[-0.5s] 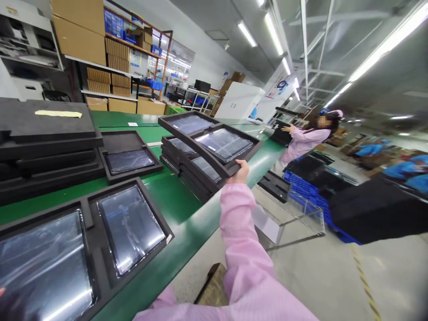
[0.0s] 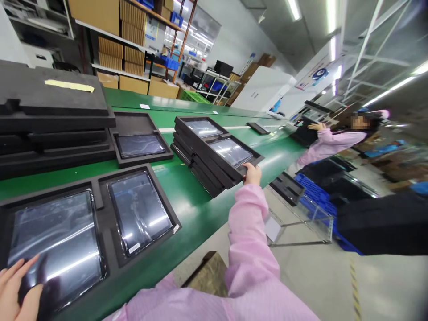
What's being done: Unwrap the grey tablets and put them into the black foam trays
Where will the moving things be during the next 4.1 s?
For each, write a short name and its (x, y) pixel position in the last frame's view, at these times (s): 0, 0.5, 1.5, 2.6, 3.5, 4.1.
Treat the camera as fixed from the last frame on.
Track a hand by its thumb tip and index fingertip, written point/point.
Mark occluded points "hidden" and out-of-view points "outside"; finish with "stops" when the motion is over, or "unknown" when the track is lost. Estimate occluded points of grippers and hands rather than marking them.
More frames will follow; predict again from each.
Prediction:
clear plastic film: (57, 245) (57, 245) (71, 244) outside (55, 244) (55, 244)

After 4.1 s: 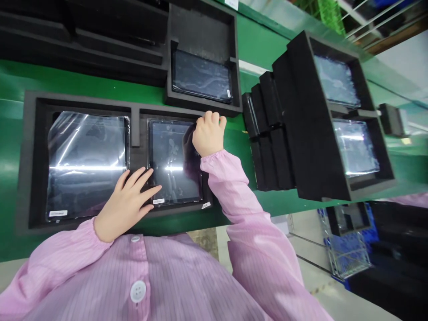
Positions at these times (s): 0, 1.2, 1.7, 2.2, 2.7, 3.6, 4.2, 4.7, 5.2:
grey tablet: (88, 166) (88, 166) (88, 166) (88, 166) (88, 166) (88, 166) (88, 173) (88, 179) (98, 141)
grey tablet: (175, 163) (175, 163) (175, 163) (175, 163) (175, 163) (179, 164) (100, 167) (93, 169) (98, 170)
clear plastic film: (175, 163) (175, 159) (167, 156) (129, 157) (172, 175) (181, 162) (101, 166) (95, 168) (103, 171)
left hand: (150, 200)/(160, 187) (160, 197)/(157, 200) (146, 200)/(150, 200) (146, 207)/(152, 203) (155, 189)/(157, 189) (164, 165)/(157, 146) (68, 164)/(66, 154) (52, 145)/(77, 152) outside/(18, 184)
right hand: (201, 125)/(195, 126) (223, 170)/(223, 161) (204, 187)/(202, 166) (156, 208)/(132, 200) (204, 194)/(230, 182) (188, 178)/(200, 161) (116, 180)/(127, 177) (119, 176)/(129, 171) (86, 189)/(106, 180)

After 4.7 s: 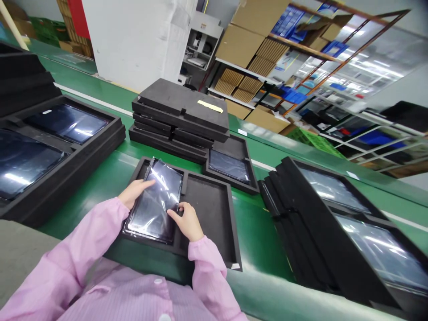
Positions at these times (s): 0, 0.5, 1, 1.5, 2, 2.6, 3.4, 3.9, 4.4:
grey tablet: (152, 205) (184, 183) (179, 201) (188, 196) (190, 194) (186, 197) (186, 206) (186, 198) (179, 188)
grey tablet: (156, 200) (180, 197) (170, 205) (180, 195) (181, 193) (178, 197) (178, 204) (174, 201) (169, 188)
clear plastic film: (156, 200) (180, 198) hidden hidden hidden hidden hidden hidden hidden
left hand: (157, 179)/(155, 186) (145, 195)/(143, 192) (151, 160)/(166, 163) (176, 148)/(184, 159) (181, 147)/(185, 160) (179, 150)/(184, 162) (177, 162)/(188, 167) unknown
right hand: (169, 210)/(176, 210) (176, 203)/(179, 204) (165, 226)/(182, 212) (172, 245)/(189, 192) (171, 235)/(191, 193) (166, 237)/(186, 193) (162, 240)/(183, 195) (161, 245)/(173, 205) (149, 237)/(163, 204)

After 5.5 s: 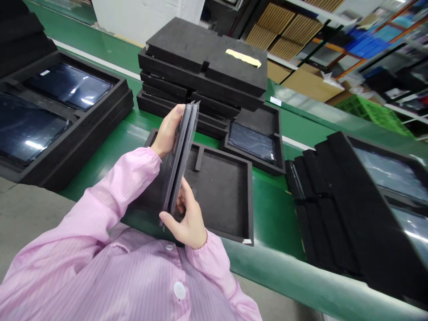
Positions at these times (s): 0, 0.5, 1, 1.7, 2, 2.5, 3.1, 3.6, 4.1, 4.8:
grey tablet: (185, 162) (193, 171) (205, 176) (206, 179) (212, 177) (222, 186) (189, 173) (192, 166) (201, 171) (198, 184)
grey tablet: (175, 162) (181, 169) (194, 175) (196, 176) (200, 176) (208, 184) (181, 172) (183, 165) (190, 170) (189, 182)
left hand: (178, 105)/(193, 117) (176, 121)/(185, 125) (198, 114)/(203, 132) (200, 117)/(203, 137) (204, 120)/(209, 137) (218, 127)/(223, 139) (187, 99)/(193, 125) (188, 96)/(193, 124) (201, 99)/(201, 126) (212, 135)/(220, 122)
right hand: (160, 211)/(179, 173) (166, 209)/(174, 179) (175, 196)/(183, 172) (191, 232)/(209, 175) (195, 215)/(215, 174) (199, 212)/(218, 170) (176, 226)/(194, 178) (180, 208)/(193, 171) (195, 215)/(197, 174) (192, 196)/(201, 164)

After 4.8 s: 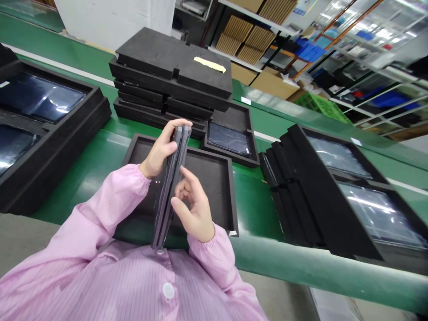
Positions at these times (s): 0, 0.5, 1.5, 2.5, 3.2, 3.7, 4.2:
grey tablet: (175, 185) (178, 201) (150, 193) (164, 163) (161, 171) (223, 182) (211, 185)
grey tablet: (167, 185) (169, 200) (134, 196) hidden hidden (147, 169) (146, 170)
clear plastic film: hidden hidden hidden (118, 169) (161, 168) (223, 180) (211, 185)
left hand: (178, 139)/(189, 126) (186, 191)/(199, 145) (139, 161)/(161, 144) (150, 192)/(152, 182) (147, 191)/(150, 182) (143, 179)/(141, 177) (142, 182)/(139, 178)
right hand: (172, 198)/(178, 166) (181, 182)/(190, 148) (163, 173)/(155, 174) (122, 216)/(114, 223) (176, 189)/(183, 181) (246, 202)/(251, 201) (195, 204)/(197, 192)

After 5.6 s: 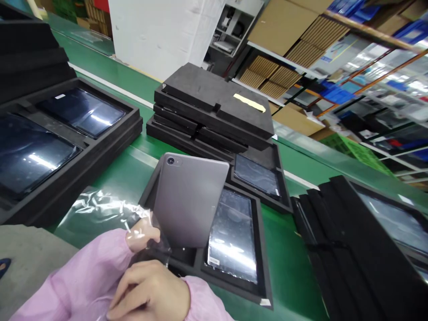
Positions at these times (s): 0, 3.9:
grey tablet: (189, 201) outside
clear plastic film: (107, 227) outside
left hand: (159, 237)/(165, 227) (161, 212)/(159, 190)

